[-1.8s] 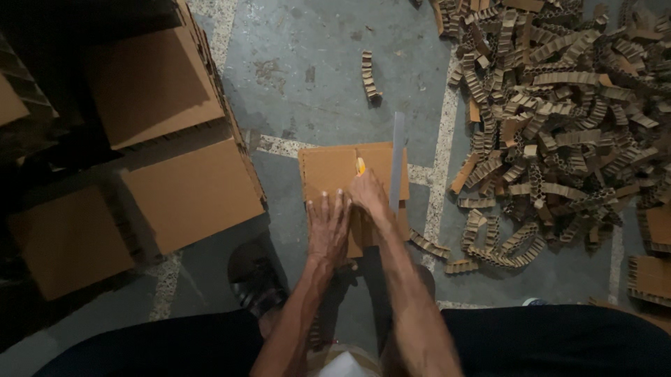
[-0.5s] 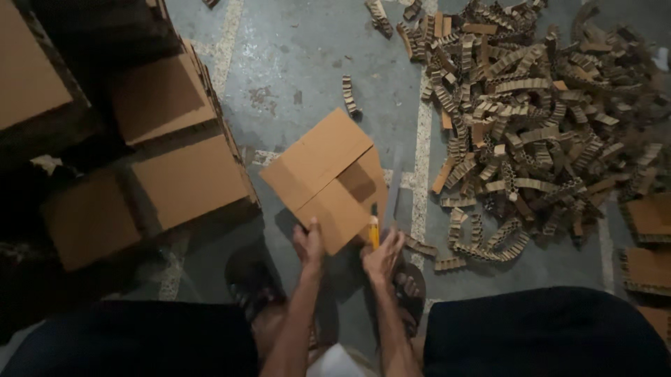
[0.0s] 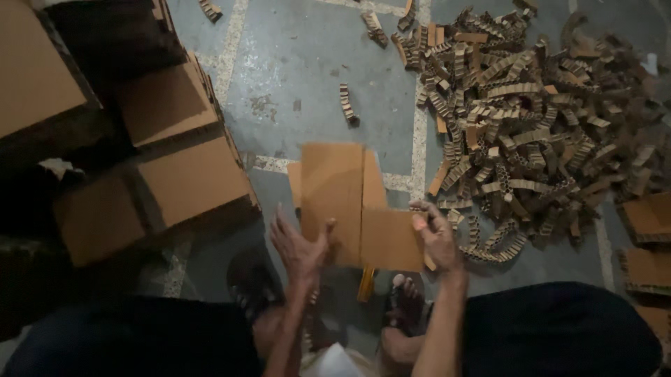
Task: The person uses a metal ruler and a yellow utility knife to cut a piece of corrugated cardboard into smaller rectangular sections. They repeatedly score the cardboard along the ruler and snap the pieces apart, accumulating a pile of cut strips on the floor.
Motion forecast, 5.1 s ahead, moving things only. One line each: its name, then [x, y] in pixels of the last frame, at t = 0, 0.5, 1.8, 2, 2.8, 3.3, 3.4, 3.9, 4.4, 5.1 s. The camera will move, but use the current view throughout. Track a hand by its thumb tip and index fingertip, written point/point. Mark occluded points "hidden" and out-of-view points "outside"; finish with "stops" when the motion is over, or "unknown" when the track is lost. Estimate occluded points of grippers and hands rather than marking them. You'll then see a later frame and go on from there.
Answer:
scored L-shaped honeycomb cardboard piece with folding panels: [344, 215] [339, 235] [345, 238] [349, 235] [359, 281] [364, 269] [367, 264] [361, 274] [381, 268] [375, 271]
narrow honeycomb cardboard strip: hidden hidden hidden hidden hidden [370, 230] [378, 240] [371, 197] [500, 184] hidden
left hand: [331, 222]/[280, 210] [332, 224]/[326, 217] [342, 242]/[332, 228] [348, 241]/[334, 226] [370, 288]/[359, 266] [368, 285]/[361, 258] [353, 287]/[349, 257] [355, 293]/[353, 264] [360, 286]/[359, 259] [314, 273]/[310, 255]
right hand: [415, 220]/[410, 207] [399, 208]/[386, 208] [388, 210]/[384, 192] [391, 208]/[396, 191] [339, 253]/[368, 235] [383, 215]/[375, 210] [423, 251]/[394, 218] [384, 220]/[402, 234] [516, 206]/[470, 218] [518, 244]/[438, 215]

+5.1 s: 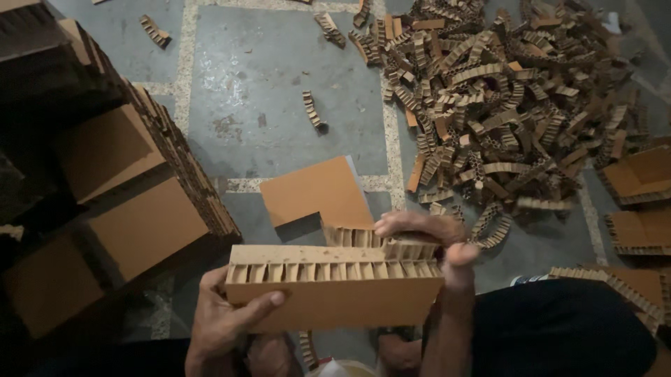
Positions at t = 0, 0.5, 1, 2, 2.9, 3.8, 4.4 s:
scored L-shaped honeycomb cardboard piece with folding panels: [335, 288] [340, 307] [334, 277] [331, 257] [321, 283] [315, 230] [175, 217]
left hand: [278, 294]/[275, 274] [272, 299]/[274, 281] [305, 272]/[292, 236] [316, 258]/[308, 258] [328, 279]/[324, 252] [299, 266]/[281, 229] [114, 304]/[87, 308]
right hand: [470, 249]/[393, 223] [485, 254]/[451, 260] [411, 251]/[423, 175] [359, 207]/[371, 187] [331, 233]/[336, 230] [393, 213]/[390, 206] [165, 129]/[158, 93]

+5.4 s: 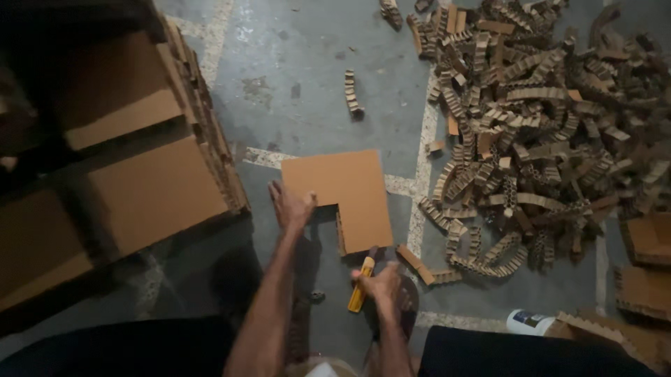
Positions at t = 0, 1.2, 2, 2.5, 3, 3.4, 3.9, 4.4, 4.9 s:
flat L-shaped honeycomb cardboard piece: [344, 186] [343, 182] [341, 177] [339, 177] [340, 174] [346, 172] [347, 175] [345, 178] [345, 180]
yellow utility knife: [362, 283] [380, 232] [336, 164] [336, 165] [340, 186] [351, 242] [398, 207] [400, 204] [398, 209]
metal ruler: hidden hidden hidden hidden hidden hidden [385, 188] [387, 199] [388, 202]
left hand: [312, 192]/[281, 173] [307, 200]/[282, 182] [313, 206]/[311, 152] [323, 211]/[311, 152] [316, 206]/[311, 152] [318, 201]/[313, 150] [316, 202]/[314, 151] [317, 208]/[314, 153] [314, 208]/[314, 153]
right hand: [356, 272]/[387, 268] [375, 251]/[398, 218] [339, 176]/[343, 169] [337, 176]/[342, 173] [338, 203]/[341, 202] [353, 253]/[362, 256] [389, 217]/[399, 213] [389, 217]/[403, 219] [388, 216]/[398, 218]

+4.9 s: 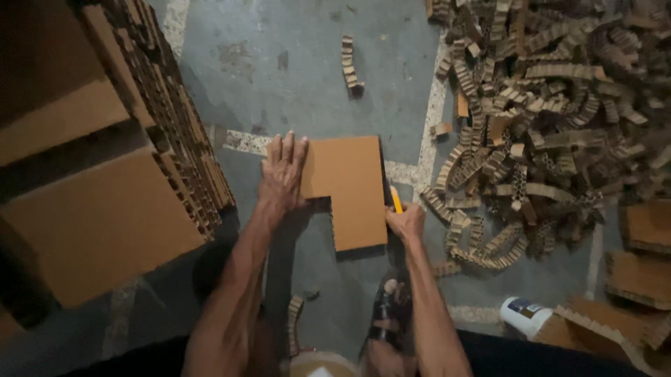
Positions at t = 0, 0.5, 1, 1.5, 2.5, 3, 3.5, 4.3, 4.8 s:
yellow utility knife: [396, 200] [374, 208] [354, 259] [351, 256] stops
metal ruler: [385, 188] [354, 193] [334, 194] stops
left hand: [302, 199]/[302, 136] [324, 209]/[301, 136] [326, 220]/[314, 149] [328, 222]/[323, 153] [329, 225]/[323, 154] [327, 222]/[321, 153] [327, 222]/[306, 147] [327, 223]/[306, 148] [327, 222]/[322, 152]
right hand: [385, 205]/[394, 206] [363, 206]/[369, 197] [343, 257]/[355, 250] [340, 252]/[349, 238] stops

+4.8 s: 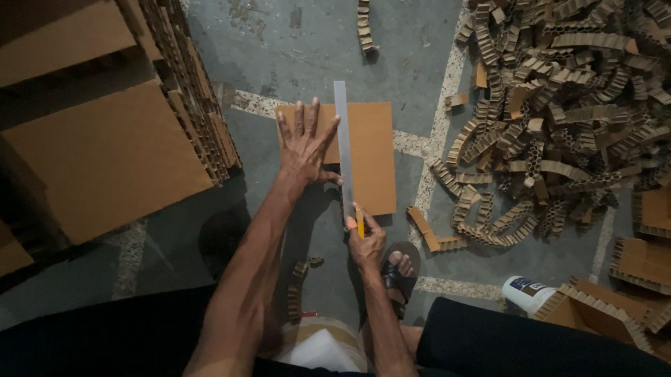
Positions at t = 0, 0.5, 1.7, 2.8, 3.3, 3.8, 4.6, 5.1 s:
yellow utility knife: [360, 223] [360, 221] [354, 129] [364, 229] [372, 228] [403, 208] [357, 128] [365, 219]
metal ruler: [345, 156] [343, 154] [345, 159] [347, 159] [350, 161] [387, 153] [384, 148] [384, 148]
left hand: [339, 188]/[338, 115] [343, 188]/[338, 117] [339, 185]/[340, 118] [341, 189]/[339, 120] [345, 190]/[342, 115] [330, 164]/[336, 105] [323, 169]/[332, 106] [323, 168]/[331, 104]
right hand: [348, 218]/[356, 204] [348, 217]/[356, 205] [354, 138]/[361, 132] [361, 237]/[367, 236] [356, 226]/[363, 231] [393, 201]/[403, 199] [352, 135]/[356, 133] [364, 223]/[368, 220]

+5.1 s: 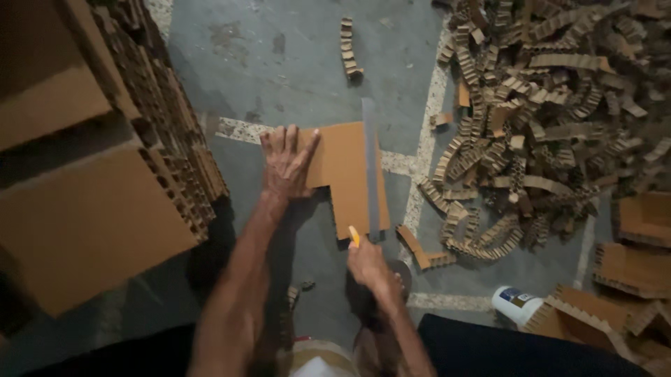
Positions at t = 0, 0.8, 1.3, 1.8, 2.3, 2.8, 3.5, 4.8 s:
flat L-shaped honeycomb cardboard piece: [335, 163] [339, 163] [337, 167] [331, 164] [330, 163] [334, 162] [332, 164] [329, 200]
yellow utility knife: [354, 238] [353, 248] [356, 275] [333, 150] [330, 142] [346, 218] [379, 240] [349, 176]
metal ruler: [372, 171] [372, 171] [372, 171] [372, 171] [372, 171] [372, 171] [374, 179] [357, 156]
left hand: [311, 191]/[317, 129] [314, 191]/[321, 133] [304, 187]/[306, 131] [303, 186]/[301, 125] [301, 190]/[302, 125] [307, 181]/[302, 122] [312, 191]/[274, 159] [325, 241]/[278, 219]
right hand: [354, 243]/[358, 239] [356, 258]/[357, 264] [351, 279]/[359, 286] [329, 154]/[337, 153] [325, 153]/[332, 158] [345, 222]/[351, 228] [364, 235]/[370, 232] [343, 186]/[348, 188]

